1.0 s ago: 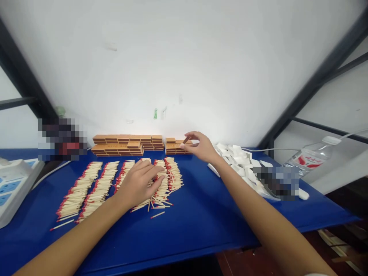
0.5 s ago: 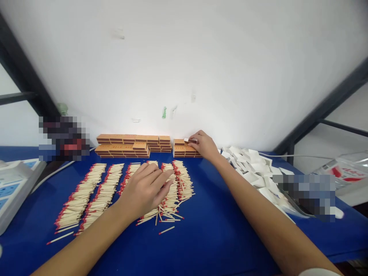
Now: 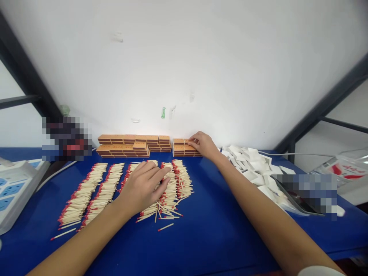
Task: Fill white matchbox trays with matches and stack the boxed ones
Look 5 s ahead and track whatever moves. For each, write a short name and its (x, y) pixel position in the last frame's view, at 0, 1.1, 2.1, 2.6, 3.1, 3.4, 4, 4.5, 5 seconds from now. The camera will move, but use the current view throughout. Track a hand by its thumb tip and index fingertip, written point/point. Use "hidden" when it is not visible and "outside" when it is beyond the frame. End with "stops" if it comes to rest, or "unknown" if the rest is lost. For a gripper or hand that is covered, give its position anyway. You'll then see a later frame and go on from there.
white matchbox tray: hidden hidden (191, 164) (181, 182) (177, 174) (171, 169) (174, 172) (175, 177) (179, 184)
red-tipped match: (166, 227) (166, 227) (166, 227) (166, 227) (166, 227) (166, 227) (167, 221) (180, 181) (180, 182)
left hand: (168, 177)/(171, 171) (166, 176)/(170, 171) (173, 181)/(174, 174) (179, 186)/(177, 175) (174, 180)/(171, 174) (171, 176)/(166, 162) (171, 180)/(170, 164) (173, 184)/(173, 171) (176, 190)/(178, 176)
right hand: (189, 143)/(189, 142) (222, 167)/(232, 169) (188, 170)/(193, 161) (183, 183)/(183, 182) (187, 180)/(183, 175) (174, 232)/(175, 227) (173, 222)/(176, 224) (185, 182)/(188, 182) (186, 180)/(187, 180)

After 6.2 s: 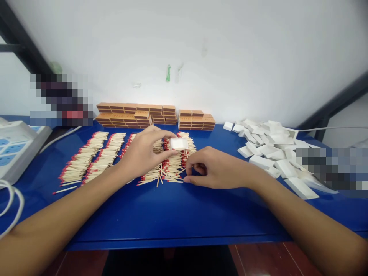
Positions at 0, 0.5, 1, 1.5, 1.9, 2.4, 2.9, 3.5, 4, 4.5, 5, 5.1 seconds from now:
red-tipped match: hidden hidden hidden (181, 178) (173, 187) (175, 184) (176, 186) (185, 169) (182, 152) hidden hidden hidden
right hand: (187, 182)/(192, 181) (185, 184)/(191, 183) (194, 174)/(190, 173) (184, 176)/(183, 176) (177, 189)/(180, 186) (182, 185)/(185, 185) (182, 185)/(188, 186) (190, 168)/(194, 172) (189, 152)/(191, 153) (197, 164)/(200, 164) (200, 167)/(203, 168) (200, 172)/(204, 172)

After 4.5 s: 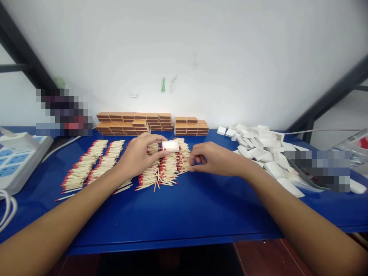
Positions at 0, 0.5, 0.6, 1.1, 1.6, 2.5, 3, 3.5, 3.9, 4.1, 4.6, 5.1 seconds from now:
white matchbox tray: (170, 146) (171, 148) (172, 148) (170, 149) (171, 147) (170, 147) (170, 147) (171, 147) (171, 148) (171, 148) (171, 148) (175, 155)
red-tipped match: (185, 172) (185, 174) (185, 174) (183, 177) (188, 175) (192, 177) (189, 177) (186, 174) (187, 174) (187, 175) (186, 175) (177, 156)
left hand: (169, 153)/(167, 142) (169, 155)/(168, 144) (169, 155)/(168, 144) (169, 156)/(168, 144) (169, 153)/(168, 142) (169, 154)/(168, 142) (170, 155)/(169, 142) (169, 155)/(168, 142) (169, 155)/(168, 143) (169, 155)/(169, 143) (169, 155)/(169, 143) (175, 165)/(174, 149)
right hand: (192, 168)/(195, 168) (196, 170)/(199, 171) (195, 175)/(199, 175) (189, 177)/(192, 177) (193, 176)/(198, 176) (196, 180)/(203, 178) (192, 178)/(198, 175) (190, 175)/(195, 176) (192, 174)/(197, 175) (192, 177)/(195, 177) (191, 176)/(194, 177) (182, 155)/(184, 157)

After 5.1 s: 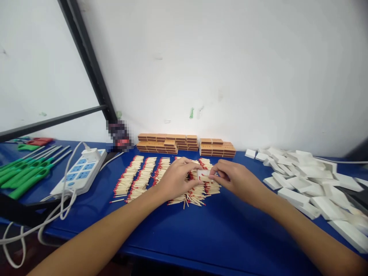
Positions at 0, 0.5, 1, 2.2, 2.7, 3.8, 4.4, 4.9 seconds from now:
white matchbox tray: (204, 176) (202, 170) (201, 169) (201, 170) (202, 171) stops
left hand: (204, 185)/(203, 169) (200, 177)/(201, 165) (199, 175)/(199, 163) (199, 176)/(199, 164) (199, 176)/(199, 165) (202, 178)/(201, 166) (201, 178)/(201, 166) (198, 178)/(201, 167)
right hand: (211, 175)/(212, 178) (213, 171)/(215, 173) (218, 196)/(220, 197) (234, 191)/(239, 192) (232, 192)/(236, 193) (231, 182)/(238, 186) (232, 192)/(238, 193) (230, 186)/(234, 188)

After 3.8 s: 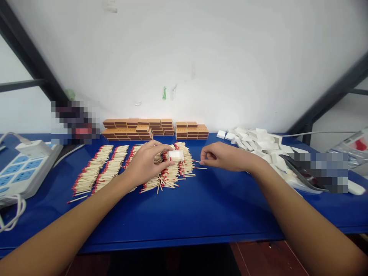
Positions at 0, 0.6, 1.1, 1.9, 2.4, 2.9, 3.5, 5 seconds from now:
red-tipped match: (201, 169) (199, 169) (198, 165) (196, 160) (195, 158) (193, 152) (188, 147) hidden
right hand: (203, 162)/(208, 165) (203, 171)/(208, 171) (202, 165)/(206, 167) (200, 161)/(203, 162) (199, 159)/(203, 160) (198, 153)/(202, 155) (194, 148)/(196, 150) (195, 175)/(198, 179)

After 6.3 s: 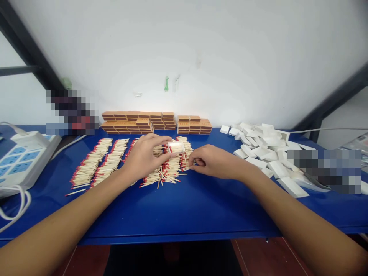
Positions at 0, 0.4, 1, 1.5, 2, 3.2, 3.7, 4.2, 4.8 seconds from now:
white matchbox tray: (177, 147) (177, 148) (178, 149) (180, 152) (183, 156) (185, 161) (184, 159) (178, 149) (178, 150)
red-tipped match: (186, 169) (188, 169) (187, 170) (190, 162) (183, 154) hidden hidden hidden hidden
left hand: (176, 154)/(175, 141) (176, 155)/(175, 142) (178, 157)/(176, 143) (178, 160)/(177, 145) (181, 164)/(181, 149) (185, 168)/(184, 152) (185, 167)/(184, 152) (178, 156)/(176, 143) (178, 157)/(176, 143)
right hand: (196, 166)/(197, 171) (198, 168)/(199, 172) (196, 170)/(198, 174) (195, 164)/(197, 167) (192, 154)/(191, 156) (191, 157)/(192, 159) (187, 159)/(189, 160) (196, 159)/(198, 161) (198, 168)/(202, 169)

